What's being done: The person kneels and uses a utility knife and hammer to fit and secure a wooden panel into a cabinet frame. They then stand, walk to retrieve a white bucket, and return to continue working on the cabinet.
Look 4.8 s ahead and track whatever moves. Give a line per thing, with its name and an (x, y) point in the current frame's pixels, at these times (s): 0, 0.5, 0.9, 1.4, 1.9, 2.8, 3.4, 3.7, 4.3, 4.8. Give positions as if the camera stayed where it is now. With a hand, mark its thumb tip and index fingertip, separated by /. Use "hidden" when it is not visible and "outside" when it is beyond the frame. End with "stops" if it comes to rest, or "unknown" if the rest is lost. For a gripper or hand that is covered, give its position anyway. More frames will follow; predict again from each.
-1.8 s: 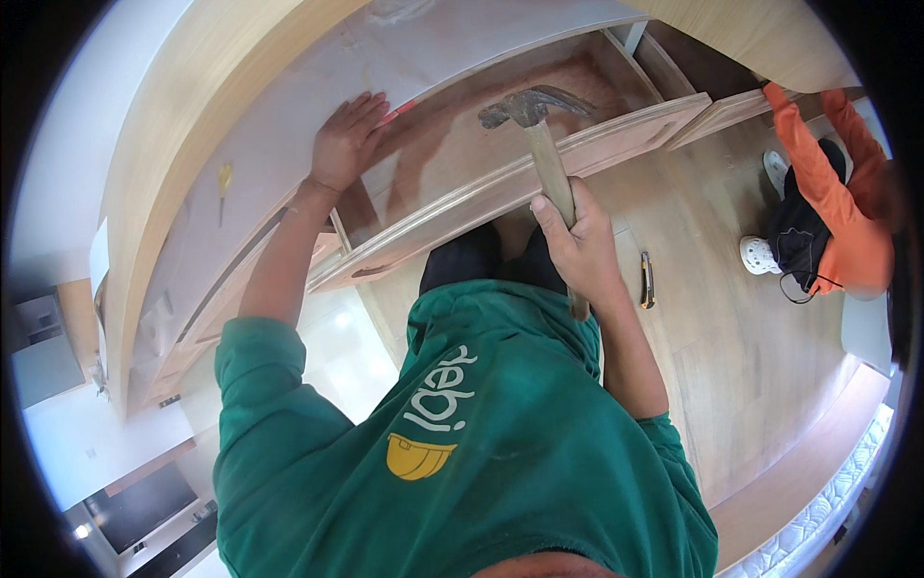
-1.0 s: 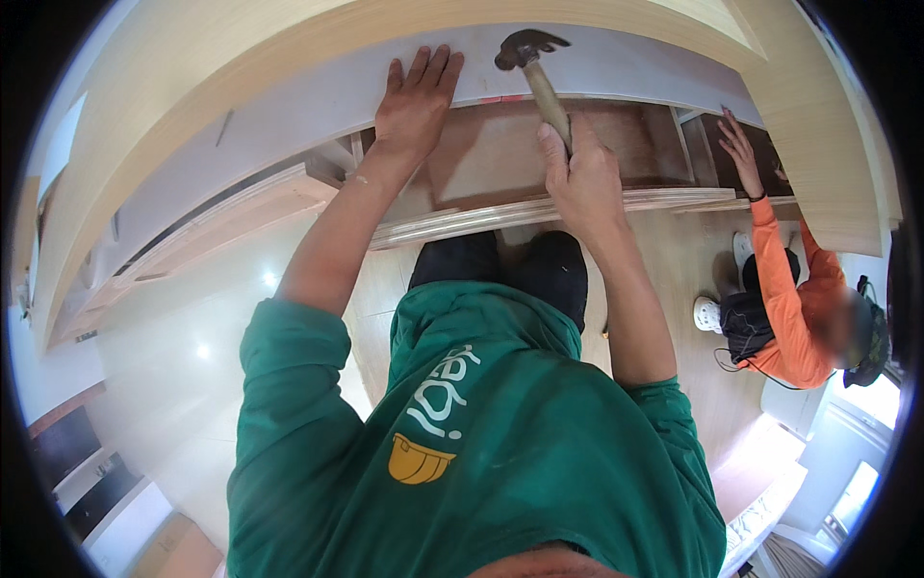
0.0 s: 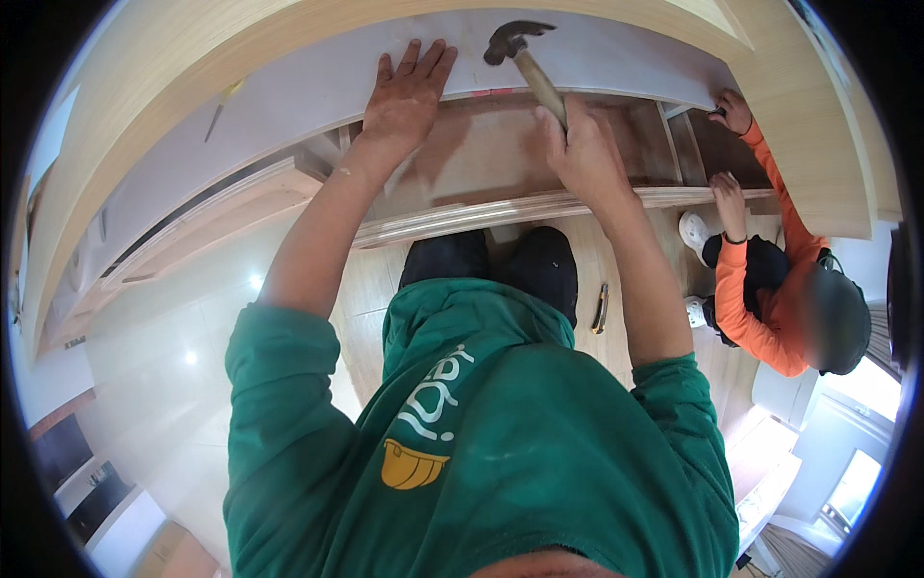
claw hammer with wooden handle: (546, 92) (570, 141) (598, 187) (555, 102) (548, 70) (550, 49) (607, 198) (604, 174) (579, 87) (542, 34)
left hand: (423, 90)/(449, 50) (443, 115)/(467, 63) (467, 117)/(486, 83) (462, 38)/(453, 13) (470, 16)/outside (457, 16)/(448, 4) (487, 34)/(484, 13) (472, 13)/outside (482, 8)/outside (466, 5)/outside
right hand: (541, 120)/(558, 122) (567, 156)/(573, 163) (588, 207)/(586, 213) (557, 119)/(567, 123) (549, 85)/(564, 88) (539, 48)/(553, 52) (604, 217)/(604, 223) (602, 194)/(605, 202) (574, 96)/(581, 108) (538, 33)/(539, 25)

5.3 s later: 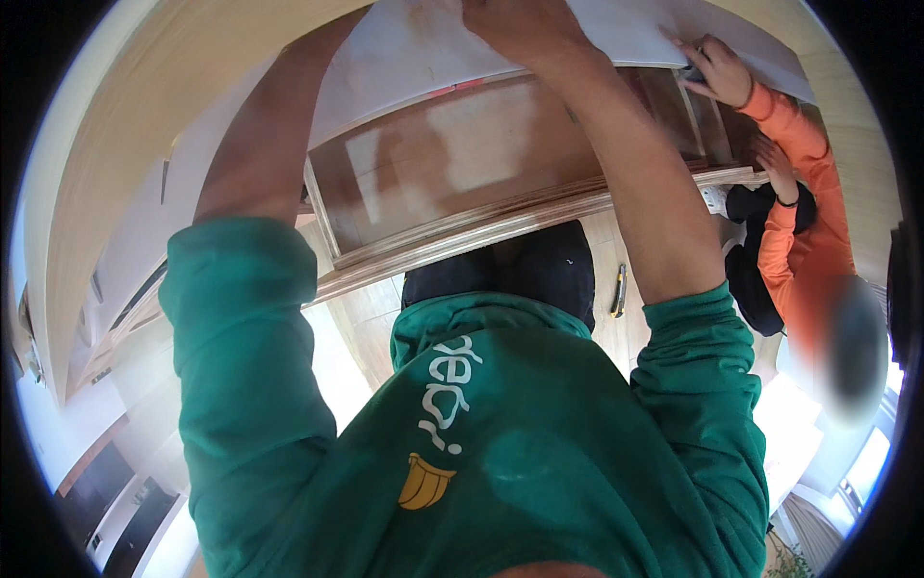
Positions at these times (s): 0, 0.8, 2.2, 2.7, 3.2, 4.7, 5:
claw hammer with wooden handle: hidden hidden (518, 5) (594, 224) (598, 263) outside outside
left hand: outside outside outside outside (406, 44)/(412, 12) outside outside
right hand: outside outside (499, 7)/(515, 17) (585, 250)/(585, 247) (578, 290)/(575, 285) outside/(518, 3) outside

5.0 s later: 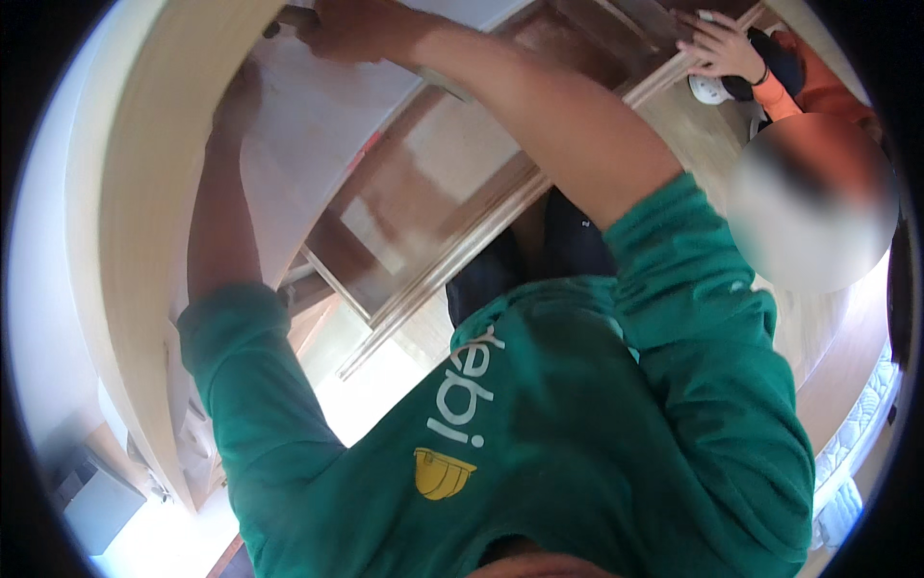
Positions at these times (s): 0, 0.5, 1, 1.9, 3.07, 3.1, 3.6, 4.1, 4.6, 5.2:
claw hammer with wooden handle: (309, 20) hidden hidden (595, 279) (659, 217) (655, 213) (689, 219) (602, 304) (606, 388) (556, 509)
yellow and black utility knife: (671, 228) (671, 228) (671, 228) (671, 228) hidden hidden (683, 230) (610, 331) (614, 415) (547, 542)
crumpled white cloth: (291, 3) (291, 3) (291, 3) (291, 3) (291, 3) (291, 3) (291, 3) outside (462, 335) (529, 544)
left hand: (248, 60)/(238, 41) (248, 90)/(234, 82) (243, 86)/(235, 80) (332, 150)/(306, 116) (346, 143)/(295, 98) (342, 135)/(292, 93) (311, 115)/(295, 95) outside (318, 39)/(309, 33) (486, 524)/(489, 511)
right hand: (307, 41)/(315, 32) (259, 39)/(264, 32) (263, 43)/(260, 35) (580, 297)/(584, 279) (652, 226)/(660, 221) (649, 222)/(657, 219) (686, 244)/(692, 237) (600, 356)/(579, 319) (599, 421)/(583, 384) (543, 535)/(545, 498)

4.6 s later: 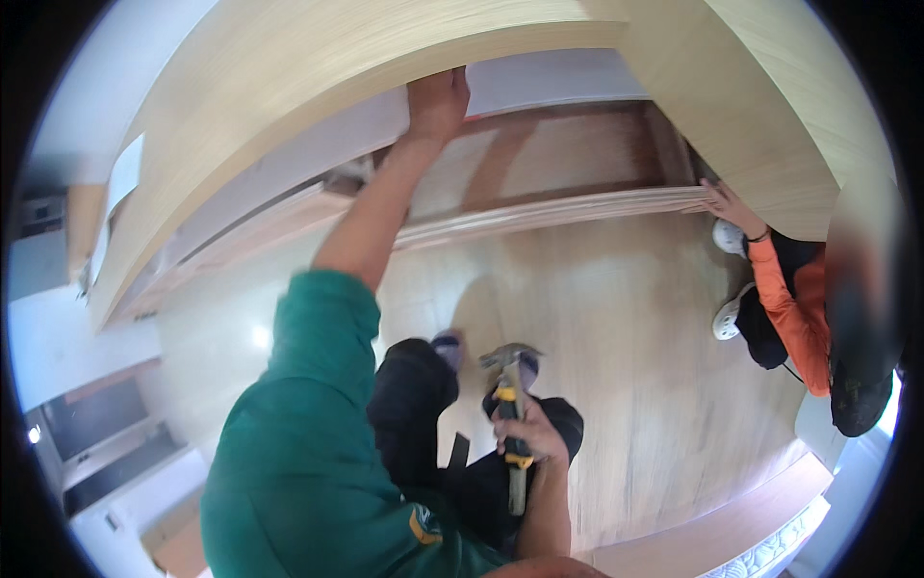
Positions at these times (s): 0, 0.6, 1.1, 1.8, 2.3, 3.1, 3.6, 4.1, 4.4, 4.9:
claw hammer with wooden handle: (514, 405) (412, 492) (243, 509) (255, 483) (228, 447) (187, 394) (197, 392) (167, 349) (198, 302) (256, 258)
yellow and black utility knife: (511, 425) (409, 505) (284, 522) (298, 502) (274, 463) (233, 398) (246, 399) (214, 335) (241, 267) (296, 222)
crumpled white cloth: (457, 229) (401, 502) (304, 493) (315, 472) (287, 437) (236, 380) (247, 388) (292, 447) (349, 495) (362, 494)
wooden drawer: (260, 236) (260, 236) (260, 236) (260, 236) (249, 264) (221, 318) stops
left hand: (453, 63)/(449, 53) (373, 470)/(380, 463) (294, 490)/(316, 487) (300, 469)/(317, 463) (279, 438)/(291, 437) (234, 380)/(244, 378) (242, 381)/(253, 378) (282, 441)/(292, 435) (333, 485)/(347, 480) (345, 483)/(359, 479)
right hand: (498, 426)/(498, 395) (415, 496)/(431, 465) (305, 534)/(296, 494) (244, 330)/(245, 312) (243, 263)/(237, 250) (246, 416)/(238, 370) (259, 411)/(261, 374) (208, 355)/(226, 333) (238, 284)/(254, 272) (296, 234)/(305, 234)

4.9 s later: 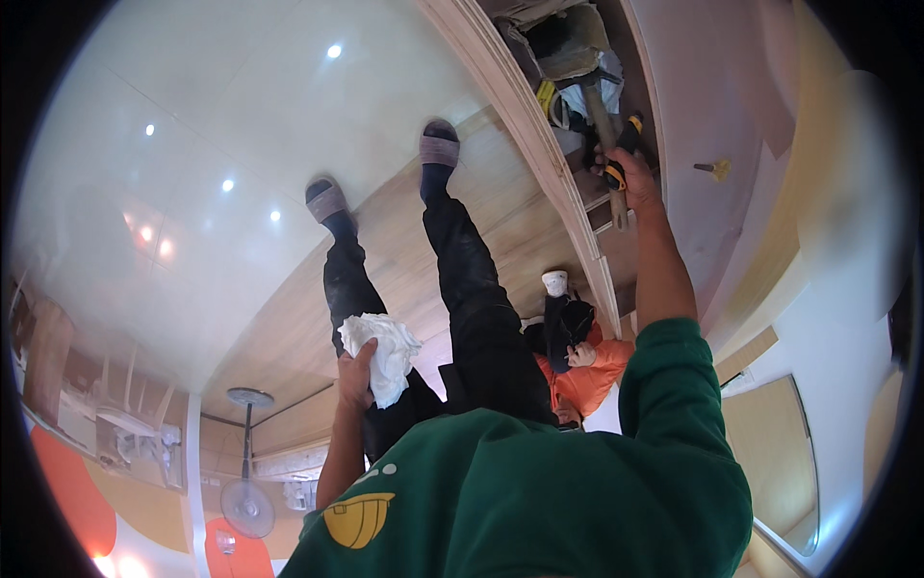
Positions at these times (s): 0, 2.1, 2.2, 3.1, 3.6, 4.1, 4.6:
claw hammer with wooden handle: (603, 127) (639, 193) (639, 193) hidden hidden hidden hidden
yellow and black utility knife: (622, 150) (536, 372) (543, 378) (569, 399) (609, 364) (583, 343) (361, 82)
crumpled white cloth: (383, 354) (344, 364) (310, 370) (254, 369) (268, 377) (157, 424) (135, 376)
left hand: (375, 341)/(376, 332) (333, 365)/(330, 344) (297, 378)/(293, 357) (243, 370)/(237, 356) (253, 376)/(250, 365) (148, 436)/(135, 407) (139, 388)/(136, 375)
right hand: (610, 151)/(601, 147) (522, 380)/(533, 361) (527, 388)/(540, 369) (553, 400)/(559, 396) (589, 371)/(593, 366) (560, 355)/(574, 350) (347, 131)/(373, 142)

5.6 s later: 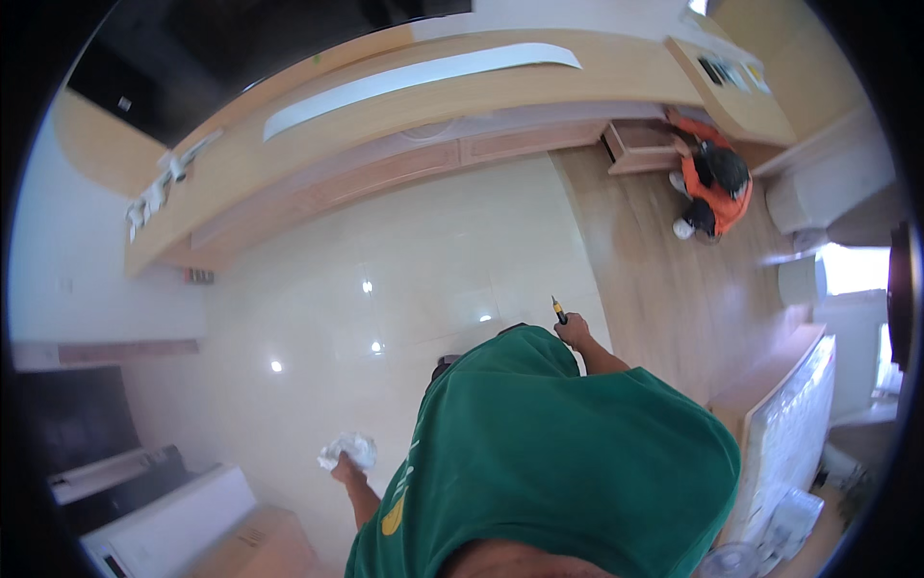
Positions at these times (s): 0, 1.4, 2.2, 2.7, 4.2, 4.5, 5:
yellow and black utility knife: (560, 314) (601, 371) (652, 392) hidden (779, 324) (807, 292) (819, 296)
crumpled white cloth: (351, 452) (499, 223) hidden hidden hidden hidden hidden
left hand: (344, 447)/(339, 448) (508, 223)/(498, 221) (622, 246)/(614, 248) (653, 253)/(647, 253) (763, 257)/(759, 256) (803, 261)/(797, 259) (803, 261)/(798, 258)
right hand: (557, 327)/(564, 329) (599, 360)/(589, 379) (656, 384)/(654, 390) (674, 384)/(663, 388) (780, 319)/(776, 325) (808, 285)/(806, 289) (819, 292)/(817, 294)

